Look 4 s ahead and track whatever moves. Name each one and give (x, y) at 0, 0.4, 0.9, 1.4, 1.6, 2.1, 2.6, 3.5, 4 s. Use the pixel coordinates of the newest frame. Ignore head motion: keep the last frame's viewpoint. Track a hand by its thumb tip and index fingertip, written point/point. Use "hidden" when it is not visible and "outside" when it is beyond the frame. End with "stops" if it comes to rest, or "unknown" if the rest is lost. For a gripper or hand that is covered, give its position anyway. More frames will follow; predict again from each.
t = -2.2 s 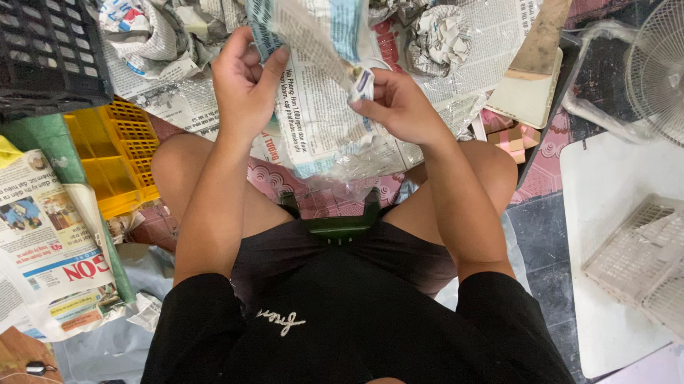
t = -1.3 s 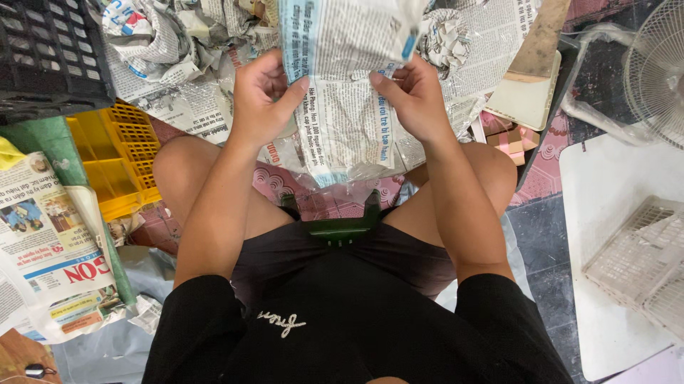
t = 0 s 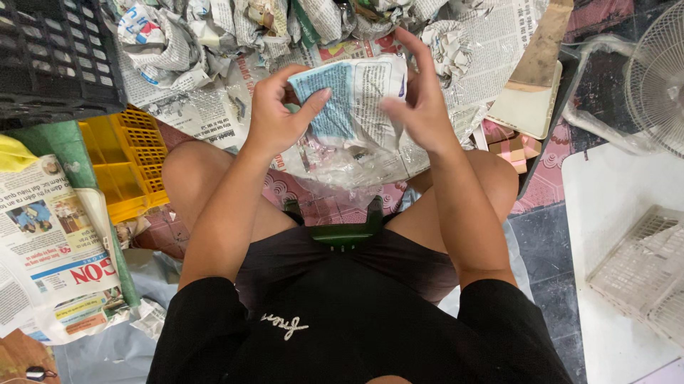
newspaper sheet with light blue panel: (351, 101) (350, 96) (349, 91) (348, 92) (344, 93) (348, 105) (361, 113) (369, 122) (370, 126)
left hand: (327, 94)/(319, 79) (308, 78)/(304, 70) (319, 96)/(320, 76) (308, 92)/(312, 77) (305, 88)/(306, 69) (291, 97)/(307, 96) (295, 128)/(309, 133) (365, 129)/(357, 124) (370, 133)/(355, 135)
right hand: (376, 98)/(402, 30) (388, 79)/(397, 42) (379, 83)/(375, 75) (385, 86)/(383, 70) (381, 94)/(381, 75) (386, 95)/(382, 85) (402, 83)/(393, 95) (389, 76)/(388, 77) (375, 92)/(378, 78)

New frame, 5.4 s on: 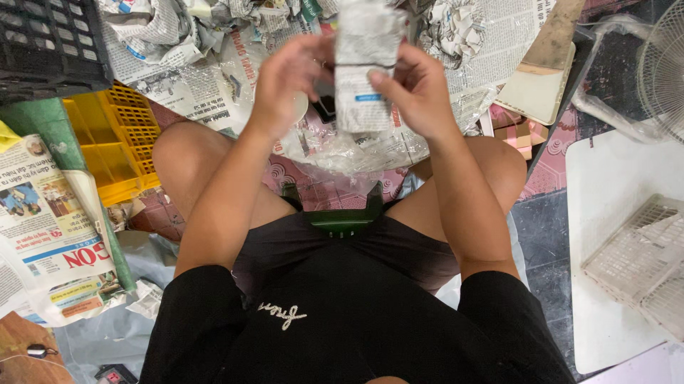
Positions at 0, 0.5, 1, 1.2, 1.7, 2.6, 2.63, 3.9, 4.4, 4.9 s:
newspaper sheet with light blue panel: (367, 67) (379, 61) (357, 70) (353, 72) (355, 90) (341, 97) (342, 95) (345, 87) (346, 80) (341, 82)
left hand: (307, 56)/(328, 34) (216, 47)/(322, 19) (338, 83)/(336, 62) (336, 82)/(333, 65) (336, 85)/(340, 73) (317, 89)/(340, 93) (317, 87)/(340, 84) (313, 81)/(336, 86) (326, 87)/(336, 55) (330, 77)/(332, 66)
right hand: (373, 75)/(372, 61) (385, 65)/(385, 44) (364, 79)/(366, 72) (359, 78)/(369, 76) (359, 85)/(360, 67) (349, 98)/(346, 78) (351, 95)/(348, 76) (367, 92)/(358, 71) (360, 83)/(360, 63) (353, 83)/(349, 76)

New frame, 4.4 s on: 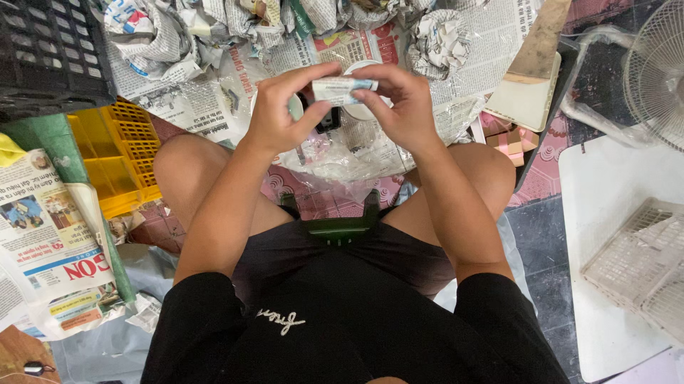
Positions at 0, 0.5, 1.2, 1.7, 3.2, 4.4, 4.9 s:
newspaper sheet with light blue panel: (342, 91) (338, 92) (306, 113) (281, 76) hidden hidden hidden
left hand: (323, 97)/(332, 68) (327, 88)/(329, 77) (271, 127)/(286, 93) (118, 106)/(105, 45) (366, 120)/(356, 68) (379, 126)/(395, 77) (380, 127)/(398, 81)
right hand: (356, 93)/(355, 75) (349, 94)/(345, 87) (325, 122)/(318, 103) (255, 110)/(244, 3) (434, 63)/(427, 51) (414, 66)/(478, 15) (421, 69)/(484, 6)

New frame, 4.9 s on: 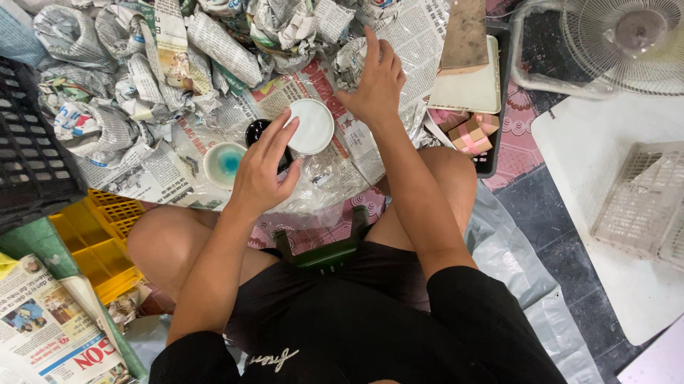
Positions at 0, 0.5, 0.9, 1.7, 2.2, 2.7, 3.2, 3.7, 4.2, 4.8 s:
crumpled newspaper wrapper: (354, 64) (341, 66) (294, 119) (264, 134) (275, 136) (266, 133) (269, 132) (280, 143) (235, 136) (193, 114)
small white dish with red and blue design: hidden hidden hidden hidden hidden hidden hidden hidden (294, 116) (238, 178)
left hand: (298, 160)/(295, 118) (293, 156)/(290, 120) (268, 148)/(272, 115) (236, 128)/(268, 112) (263, 140)/(264, 108) (199, 134)/(242, 111) (233, 126)/(262, 110) (226, 130)/(270, 117) (157, 129)/(202, 99) (111, 136)/(117, 101)
right hand: (340, 94)/(371, 27) (329, 99)/(355, 24) (286, 160)/(292, 93) (266, 161)/(263, 144) (282, 142)/(273, 122) (315, 99)/(321, 79) (294, 122)/(289, 114) (296, 126)/(305, 126) (315, 97)/(321, 98) (259, 164)/(259, 159)

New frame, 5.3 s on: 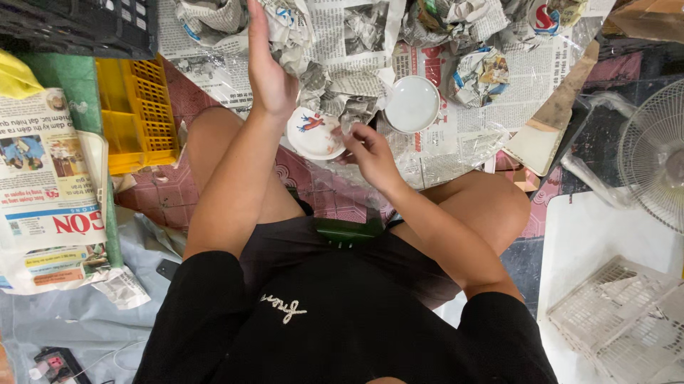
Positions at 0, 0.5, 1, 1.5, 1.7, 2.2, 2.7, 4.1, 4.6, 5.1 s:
crumpled newspaper wrapper: (337, 53) (339, 63) (349, 70) (369, 83) (372, 85) (378, 98) (415, 115) (414, 108) (401, 95) (385, 71)
small white dish with red and blue design: (317, 131) (327, 118) (433, 87) (429, 105) (426, 111) hidden hidden hidden hidden hidden
left hand: (252, 17)/outside (260, 20)/outside (268, 23)/outside (312, 40)/(342, 23) (314, 39)/(346, 26) (325, 49)/(339, 39) (394, 127)/(394, 57) (346, 50)/(344, 22) (363, 78)/(360, 56) (341, 51)/(323, 20)
right hand: (347, 135)/(342, 139) (341, 154)/(343, 136) (449, 103)/(453, 105) (445, 113)/(449, 103) (440, 115)/(451, 107) (442, 108)/(459, 94) (445, 102)/(442, 96) (467, 98)/(460, 113) (446, 102)/(456, 81) (416, 114)/(425, 91)

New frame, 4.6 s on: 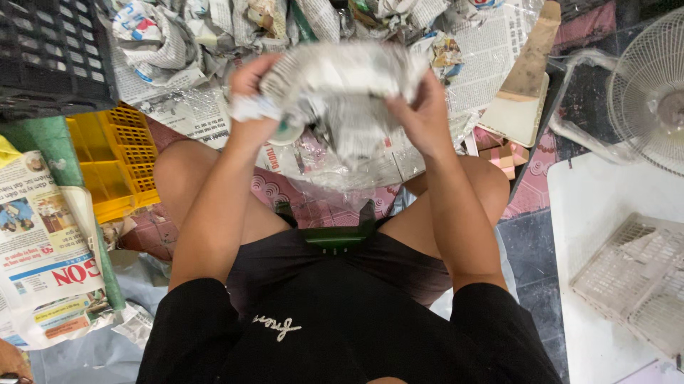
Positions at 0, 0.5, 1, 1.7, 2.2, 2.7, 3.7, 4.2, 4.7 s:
crumpled newspaper wrapper: (344, 94) (324, 73) (374, 59) (381, 63) (377, 72) (348, 121) (342, 95) (358, 106) (358, 98)
left hand: (302, 85)/(295, 65) (276, 63)/(253, 37) (340, 99)/(343, 89) (329, 90)/(332, 79) (301, 89)/(312, 64) (312, 82)/(312, 64) (310, 86)/(294, 42) (318, 106)/(318, 80) (274, 101)/(307, 93)
right hand: (389, 91)/(396, 68) (364, 108)/(369, 84) (388, 89)/(399, 77) (414, 76)/(431, 49) (408, 93)/(419, 63) (398, 89)/(400, 85) (390, 94)/(389, 80) (399, 87)/(402, 69) (395, 98)/(427, 36)

